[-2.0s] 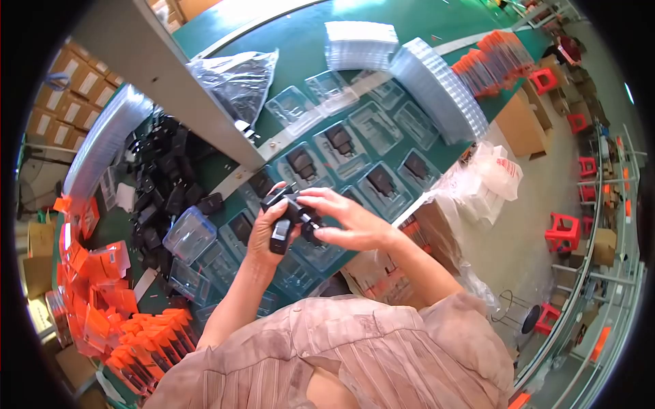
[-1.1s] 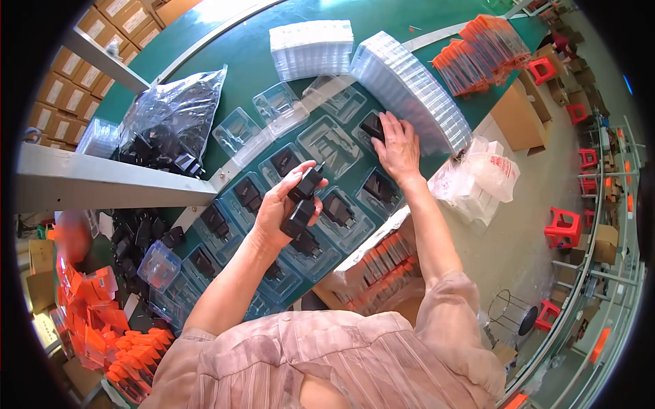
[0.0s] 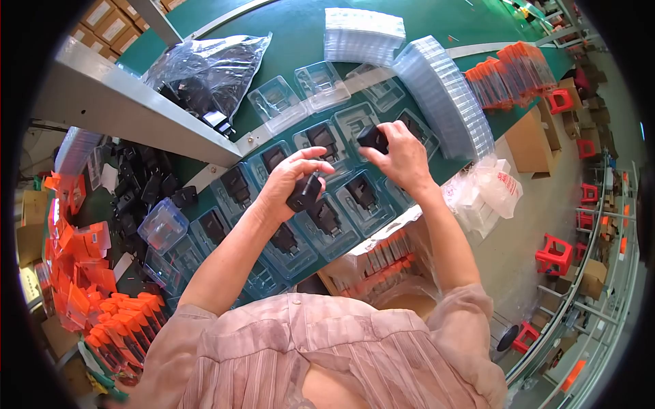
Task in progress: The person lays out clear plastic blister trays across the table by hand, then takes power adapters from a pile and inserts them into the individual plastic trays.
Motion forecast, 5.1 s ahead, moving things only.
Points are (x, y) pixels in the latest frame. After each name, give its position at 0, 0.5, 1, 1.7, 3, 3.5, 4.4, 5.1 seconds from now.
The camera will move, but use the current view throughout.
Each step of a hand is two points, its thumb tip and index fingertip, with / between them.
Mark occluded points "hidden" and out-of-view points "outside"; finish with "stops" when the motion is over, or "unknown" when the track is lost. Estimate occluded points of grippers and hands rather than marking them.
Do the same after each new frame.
black power adapter: (372, 139) (364, 129) (365, 131) (366, 139) (364, 137) (369, 113) (359, 122) (359, 122)
black power adapter: (304, 192) (290, 188) (297, 184) (302, 182) (320, 191) (305, 191) (301, 165) (364, 122)
clear plastic blister tray: (357, 127) (357, 127) (357, 127) (357, 127) (364, 130) (372, 114) (360, 131) (360, 131)
left hand: (316, 164)/(323, 151) (299, 163)/(309, 152) (307, 159)/(317, 149) (313, 158)/(321, 149) (332, 163)/(338, 159) (319, 161)/(326, 159) (294, 152)/(303, 134) (370, 142)/(381, 130)
right hand: (365, 150)/(378, 133) (353, 134)/(379, 127) (356, 134)/(381, 128) (377, 143)/(369, 125) (374, 117)/(365, 112) (393, 102)/(396, 102) (305, 179)/(319, 149) (366, 133)/(378, 109)

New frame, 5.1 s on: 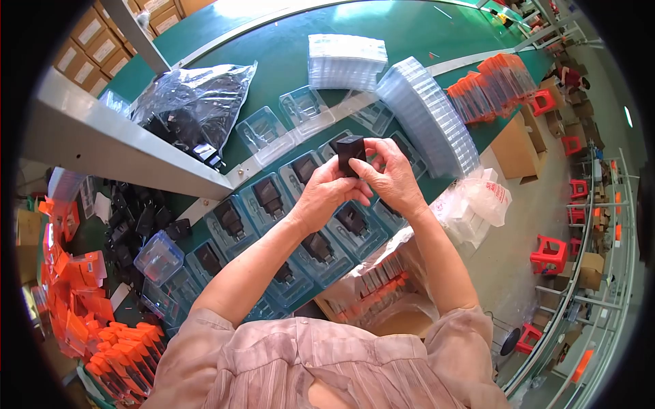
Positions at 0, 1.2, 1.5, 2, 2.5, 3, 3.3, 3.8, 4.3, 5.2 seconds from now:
black power adapter: (351, 154) (418, 133) (386, 106) (368, 101) (356, 107) (355, 109) stops
clear plastic blister tray: (368, 110) (369, 120) (367, 124) (365, 122) (362, 120) stops
black power adapter: hidden hidden hidden hidden hidden hidden hidden (221, 118) (294, 90) (294, 103)
left hand: (357, 173)/(367, 159) (338, 117)/(356, 117) (339, 114)/(360, 110) (348, 89)/(349, 95) (345, 138)/(354, 129) (155, 200)/(161, 186) (200, 169)/(211, 147) (225, 124)/(236, 103) (257, 85)/(261, 75) (162, 200)/(166, 195)
right hand: (353, 163)/(364, 138) (417, 140)/(419, 134) (385, 113)/(394, 104) (368, 110)/(378, 100) (357, 115)/(364, 105) (351, 126)/(360, 109) (230, 141)/(234, 133) (230, 129)/(226, 108) (290, 93)/(306, 85) (286, 112)/(304, 98)

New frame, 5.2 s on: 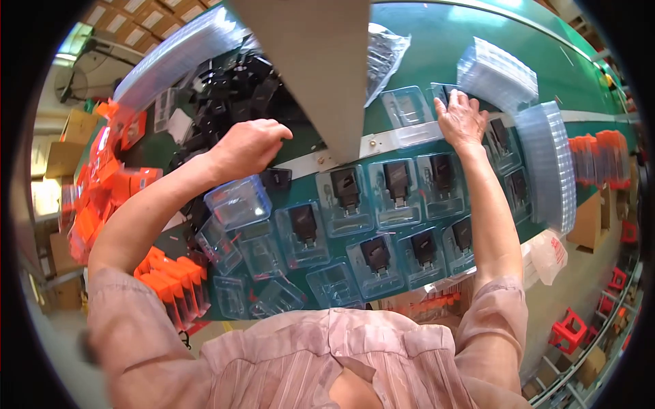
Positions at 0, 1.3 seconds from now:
black power adapter: (450, 97) (470, 105)
left hand: (277, 142)/(284, 137) (405, 72)/(410, 68)
right hand: (436, 101)/(455, 96) (409, 65)/(404, 74)

